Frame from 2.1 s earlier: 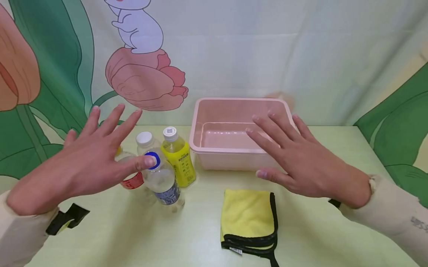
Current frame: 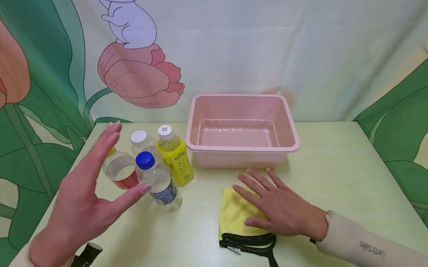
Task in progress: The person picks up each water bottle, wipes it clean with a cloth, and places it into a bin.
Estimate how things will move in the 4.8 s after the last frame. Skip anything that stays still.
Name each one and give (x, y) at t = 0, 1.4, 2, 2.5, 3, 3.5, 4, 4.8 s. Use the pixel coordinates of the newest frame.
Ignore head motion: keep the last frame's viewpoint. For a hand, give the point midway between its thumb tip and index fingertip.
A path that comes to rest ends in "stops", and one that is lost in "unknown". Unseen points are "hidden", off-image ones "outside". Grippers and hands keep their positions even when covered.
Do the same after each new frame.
clear Pepsi bottle with blue cap: (160, 184) (165, 186) (171, 189) (179, 191) (192, 184) (201, 180) (218, 176) (228, 173)
yellow cloth with black trim: (246, 219) (246, 219) (246, 218) (245, 216) (244, 210) (251, 193) (257, 178) (254, 167)
left hand: (139, 158) (164, 165) (167, 166) (175, 165) (186, 161) (196, 156) (214, 154) (228, 148)
right hand: (232, 197) (231, 209) (234, 207) (237, 200) (240, 190) (250, 178) (255, 163) (248, 152)

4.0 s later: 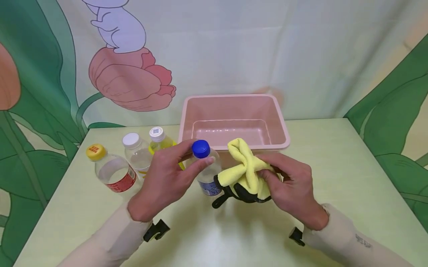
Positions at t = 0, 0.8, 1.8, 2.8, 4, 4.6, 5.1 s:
clear Pepsi bottle with blue cap: (209, 176) (220, 172) (223, 173) (229, 178) stops
yellow cloth with black trim: (245, 174) (240, 164) (239, 170) (243, 175) (245, 187) (244, 212) (247, 217)
left hand: (205, 154) (219, 147) (223, 148) (230, 155) stops
right hand: (246, 161) (239, 150) (234, 155) (239, 162) (245, 172) (241, 192) (242, 196)

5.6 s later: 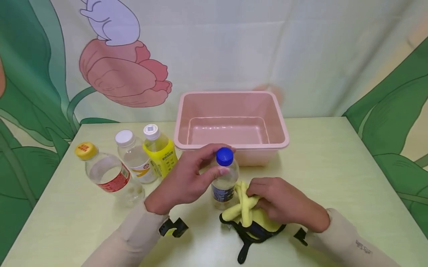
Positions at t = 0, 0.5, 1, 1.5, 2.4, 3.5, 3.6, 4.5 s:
yellow cloth with black trim: (249, 213) (259, 177) (248, 172) (241, 174) (239, 210) (261, 196) (262, 189) (247, 175)
right hand: (241, 195) (256, 162) (242, 158) (234, 160) (236, 191) (252, 181) (255, 173) (243, 158)

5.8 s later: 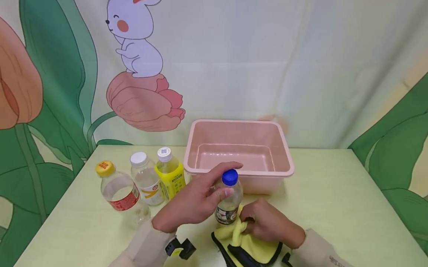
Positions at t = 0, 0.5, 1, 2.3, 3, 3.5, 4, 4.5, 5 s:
yellow cloth with black trim: (245, 240) (251, 245) (265, 203) (246, 242) (260, 215) (241, 196) (246, 223) (249, 249) (262, 238)
left hand: (231, 174) (233, 178) (228, 179) (228, 177) (226, 173) (230, 172) (231, 184) stops
right hand: (236, 218) (241, 222) (258, 186) (241, 214) (253, 197) (235, 175) (239, 196) (238, 218) (252, 215)

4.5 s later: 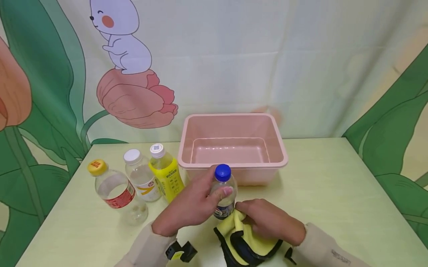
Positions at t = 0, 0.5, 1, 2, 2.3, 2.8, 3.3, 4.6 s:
clear Pepsi bottle with blue cap: (223, 199) (223, 199) (223, 199) (226, 196) (225, 188) (222, 172) (224, 165) (228, 139)
yellow cloth with black trim: (245, 239) (257, 227) (251, 230) (255, 229) (255, 226) (257, 226) stops
left hand: (225, 177) (225, 178) (225, 177) (228, 173) (226, 167) (225, 151) (226, 144) (230, 117)
right hand: (234, 209) (247, 206) (240, 208) (250, 205) (251, 203) (252, 202) (252, 203) (252, 206)

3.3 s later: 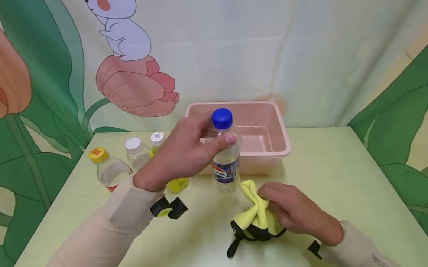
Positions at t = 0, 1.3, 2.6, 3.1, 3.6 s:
clear Pepsi bottle with blue cap: (225, 155) (229, 129) (229, 113) (230, 108) (232, 106)
left hand: (227, 134) (231, 106) (232, 90) (234, 86) (237, 85)

